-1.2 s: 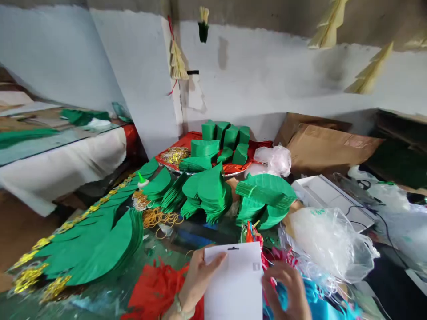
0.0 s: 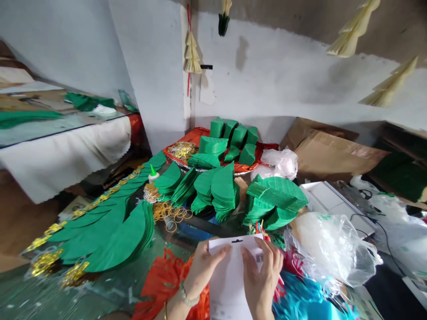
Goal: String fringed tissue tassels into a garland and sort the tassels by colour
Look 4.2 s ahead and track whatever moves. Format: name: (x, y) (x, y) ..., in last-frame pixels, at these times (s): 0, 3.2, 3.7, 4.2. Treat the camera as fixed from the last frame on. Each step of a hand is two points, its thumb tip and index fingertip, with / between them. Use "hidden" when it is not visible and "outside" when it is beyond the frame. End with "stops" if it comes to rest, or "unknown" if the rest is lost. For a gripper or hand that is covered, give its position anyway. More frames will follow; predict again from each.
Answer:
white printed garland packet: (234, 277) hidden hidden (260, 261)
stack of green half-round paper cutouts: (223, 187) (223, 187) (225, 177) (228, 180)
left hand: (232, 248)/(230, 253) (229, 213)/(222, 200) (230, 191)/(222, 175) (230, 193)/(225, 177)

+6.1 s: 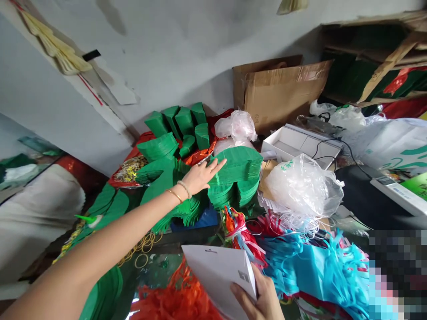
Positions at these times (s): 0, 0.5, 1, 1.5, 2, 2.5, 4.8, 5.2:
white printed garland packet: (220, 278) (212, 289) (188, 288) outside outside hidden outside outside
multicoloured tassel bundle: (242, 233) (242, 233) (242, 233) (242, 233) (242, 233) (230, 235) (224, 304) (204, 281)
left hand: (211, 185)/(227, 161) (183, 249)/(196, 236) (109, 283)/(136, 259) outside/(132, 315) outside unknown
right hand: (234, 285)/(232, 277) (226, 280)/(227, 265) (204, 303)/(203, 289) outside/(166, 315) outside (227, 247)/(234, 229) (217, 319)/(221, 298) (206, 294)/(208, 280)

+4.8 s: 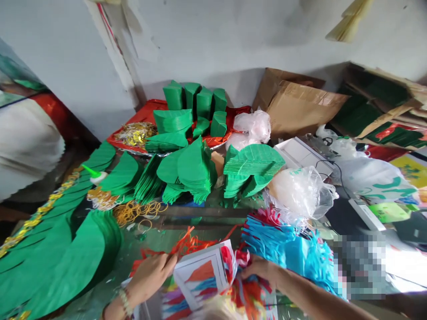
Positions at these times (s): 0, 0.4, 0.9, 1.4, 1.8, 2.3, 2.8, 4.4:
white printed garland packet: (193, 284) (186, 281) (186, 278) (187, 275) (195, 238) (203, 257) (206, 255) (212, 262)
multicoloured tassel bundle: (239, 267) (222, 250) (213, 243) (202, 235) (190, 227) (194, 229) (197, 231) (209, 238)
right hand: (234, 276)/(232, 263) (224, 257)/(224, 248) unknown

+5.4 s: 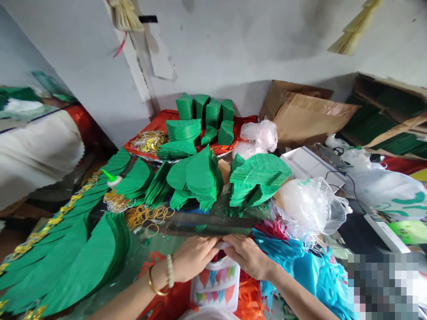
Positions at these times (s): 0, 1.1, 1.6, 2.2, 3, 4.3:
white printed garland packet: (216, 277) (215, 280) (217, 281) (217, 284) (215, 281) (226, 281)
left hand: (214, 249)/(221, 244) (202, 264)/(212, 250) (223, 272)/(225, 246) (214, 272)/(223, 246) (211, 252)/(222, 246) (229, 254)/(236, 245)
right hand: (227, 249)/(220, 245) (235, 248)/(224, 244) (236, 248)/(232, 232) (208, 274)/(221, 277) (216, 268)/(222, 275) (237, 268)/(241, 249)

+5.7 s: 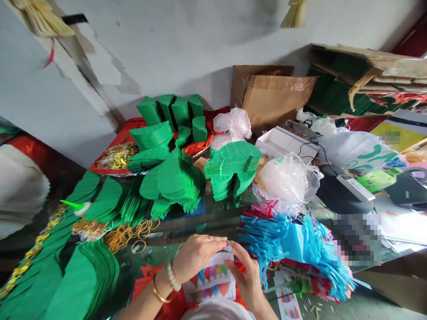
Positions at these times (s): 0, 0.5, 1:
left hand: (223, 249)/(232, 246) (221, 260)/(231, 251) (221, 261)/(226, 251)
right hand: (229, 262)/(229, 245) (229, 268)/(229, 253) (227, 268)/(225, 256)

